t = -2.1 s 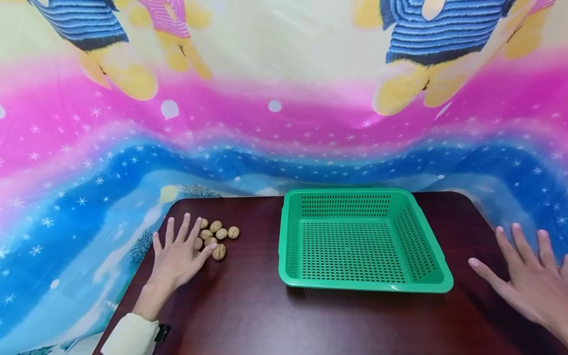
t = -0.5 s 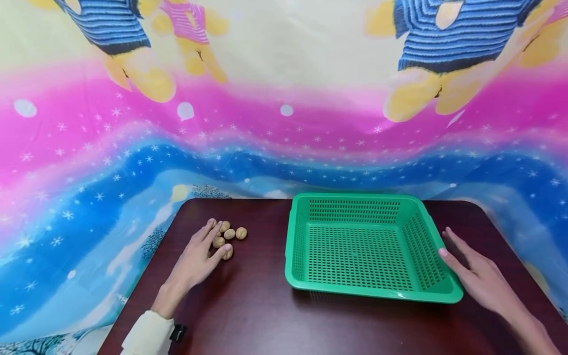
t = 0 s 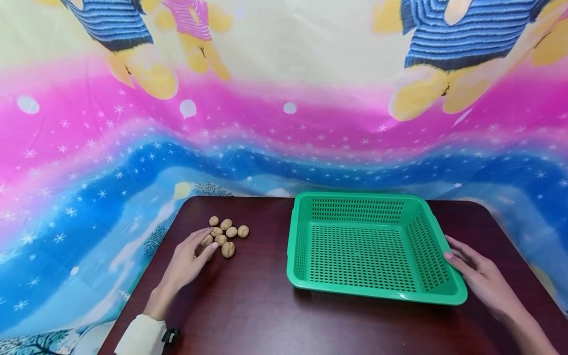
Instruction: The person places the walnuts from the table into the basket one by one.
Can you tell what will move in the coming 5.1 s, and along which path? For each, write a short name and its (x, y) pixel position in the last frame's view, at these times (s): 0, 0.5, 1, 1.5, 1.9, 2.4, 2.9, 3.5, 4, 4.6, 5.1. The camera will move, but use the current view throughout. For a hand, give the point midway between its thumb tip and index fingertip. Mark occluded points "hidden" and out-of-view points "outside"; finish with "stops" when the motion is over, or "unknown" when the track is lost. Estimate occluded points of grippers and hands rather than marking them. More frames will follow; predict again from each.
dark round walnut: hidden (206, 255) (206, 254) (207, 255) (212, 248) (229, 236) (248, 226) (284, 215) (317, 216) (338, 223) (351, 234)
left hand: (216, 237) (206, 243) (208, 253) (208, 253) (214, 246) (230, 234) (250, 224) (285, 212) (318, 214) (341, 223) (353, 234)

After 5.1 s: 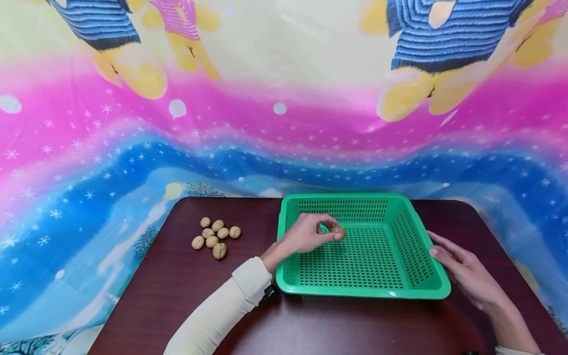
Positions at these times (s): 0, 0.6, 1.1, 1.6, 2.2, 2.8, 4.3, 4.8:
dark round walnut: (338, 234) (335, 243) (334, 256) stops
left hand: (344, 234) (345, 247) (346, 244) (346, 237) (325, 221) (278, 217) (219, 248) (222, 251)

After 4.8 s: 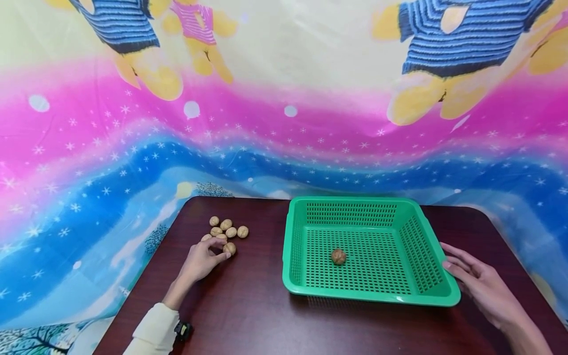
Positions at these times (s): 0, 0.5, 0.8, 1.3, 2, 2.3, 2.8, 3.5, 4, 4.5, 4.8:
large oval walnut: (229, 249) (229, 249) (231, 243) (248, 230) (282, 218) (294, 218) (321, 225) (348, 243) (351, 260) (350, 271) (347, 274)
left hand: (230, 250) (230, 250) (232, 244) (248, 231) (283, 219) (295, 220) (323, 226) (351, 246) (355, 263) stops

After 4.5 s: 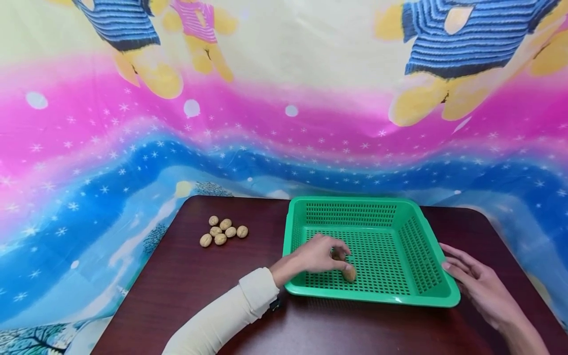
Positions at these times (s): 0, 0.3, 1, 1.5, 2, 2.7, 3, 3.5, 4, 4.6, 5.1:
pale oval walnut: (206, 240) (206, 240) (206, 240) (206, 240) (206, 240) (206, 240) (205, 240) (203, 236) (221, 221) (265, 208) (299, 205)
left hand: (354, 264) (354, 261) (315, 226) (253, 216) (220, 220) (209, 235) (209, 239) (206, 234) (224, 220) (268, 207) (304, 204)

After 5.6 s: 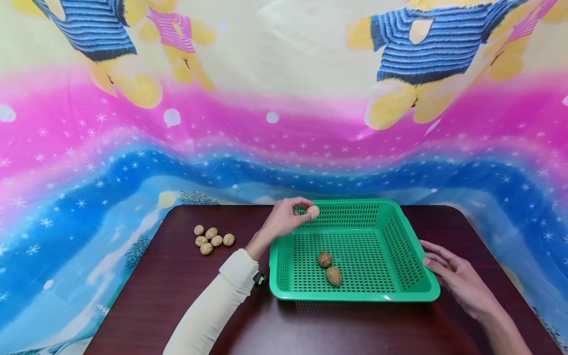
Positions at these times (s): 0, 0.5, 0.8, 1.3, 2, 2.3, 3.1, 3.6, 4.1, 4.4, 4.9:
pale oval walnut: (313, 212) (322, 222) (323, 228) (324, 250) stops
small pale walnut: (199, 230) (199, 230) (199, 230) (199, 230) (199, 230) (199, 230) (199, 230) (199, 230) (198, 229) (198, 230) (205, 219)
left hand: (319, 212) (329, 222) (329, 229) (330, 234) (327, 223) (305, 213) (223, 212) (205, 220) (202, 227) (201, 226) (209, 216)

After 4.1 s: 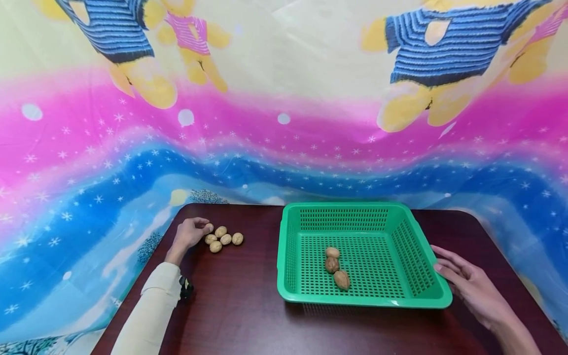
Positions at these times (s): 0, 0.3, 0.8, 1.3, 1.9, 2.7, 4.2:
small pale walnut: (209, 228) (208, 228) (216, 218) (236, 209) (267, 206) (315, 221) (345, 255)
left hand: (212, 225) (211, 225) (219, 215) (240, 207) (272, 203) (321, 221) (352, 256)

